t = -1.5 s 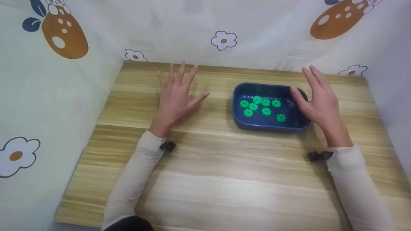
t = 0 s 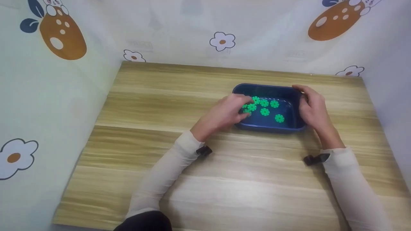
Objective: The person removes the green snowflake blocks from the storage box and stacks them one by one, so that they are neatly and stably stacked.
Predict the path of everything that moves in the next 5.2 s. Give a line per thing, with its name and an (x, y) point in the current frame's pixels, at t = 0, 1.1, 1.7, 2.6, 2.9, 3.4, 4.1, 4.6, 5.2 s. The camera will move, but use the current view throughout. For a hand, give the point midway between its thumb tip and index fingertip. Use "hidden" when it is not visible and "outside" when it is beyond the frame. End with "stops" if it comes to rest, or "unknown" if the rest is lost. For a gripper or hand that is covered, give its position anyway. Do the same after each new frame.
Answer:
green snowflake block: (247, 112) (250, 114) hidden hidden hidden (253, 102) (227, 94) (216, 104) (207, 107)
left hand: (249, 112) (246, 113) (246, 113) (249, 112) (251, 110) (253, 104) (229, 97) (216, 107) (204, 110)

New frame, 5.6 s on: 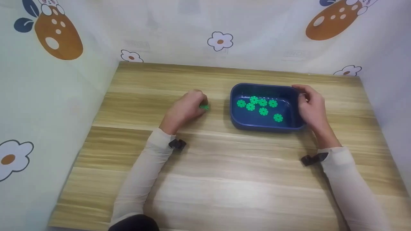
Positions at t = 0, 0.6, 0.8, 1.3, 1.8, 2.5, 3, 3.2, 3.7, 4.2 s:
green snowflake block: (241, 103) (241, 103) (241, 103) (241, 103) hidden hidden hidden hidden (250, 99) (248, 94)
left hand: (202, 111) (221, 100) (233, 99) (242, 99) (245, 102) (242, 104) (243, 105) (244, 106) (250, 101) (249, 95)

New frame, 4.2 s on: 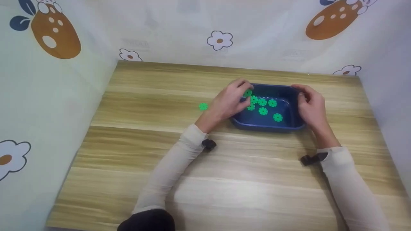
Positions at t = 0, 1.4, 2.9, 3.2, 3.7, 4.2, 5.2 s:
green snowflake block: (247, 94) (220, 95) (202, 105) stops
left hand: (249, 95) (222, 99) (202, 109) (202, 110) (203, 110) (204, 110) (208, 105)

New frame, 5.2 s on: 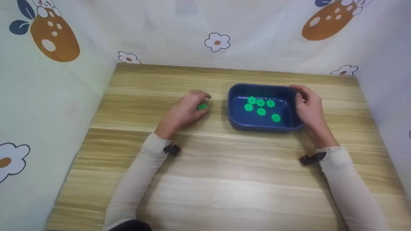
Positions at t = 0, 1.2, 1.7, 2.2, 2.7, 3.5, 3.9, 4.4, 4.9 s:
left hand: (207, 106) (238, 101) (250, 101) (256, 103) (251, 109) (250, 110) (250, 110) (251, 107) (253, 105)

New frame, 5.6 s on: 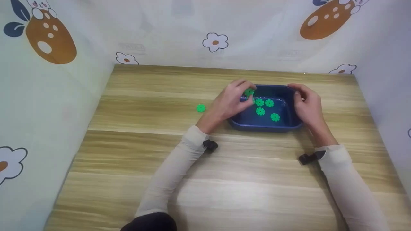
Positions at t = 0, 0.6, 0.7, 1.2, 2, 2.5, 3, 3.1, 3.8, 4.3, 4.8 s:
green snowflake block: (249, 93) (238, 91) (235, 91) (218, 94) (203, 102) (201, 106) stops
left hand: (251, 95) (240, 94) (237, 94) (219, 97) (205, 105) (202, 109) (202, 110) (202, 110) (200, 111) (201, 111) (207, 106)

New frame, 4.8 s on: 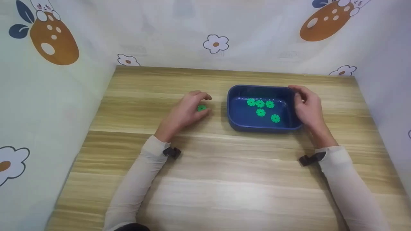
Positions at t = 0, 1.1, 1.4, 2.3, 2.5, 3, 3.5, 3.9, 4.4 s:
left hand: (208, 107) (238, 101) (247, 98) (254, 102) (254, 104) (251, 108) (249, 108) (251, 105) (254, 102)

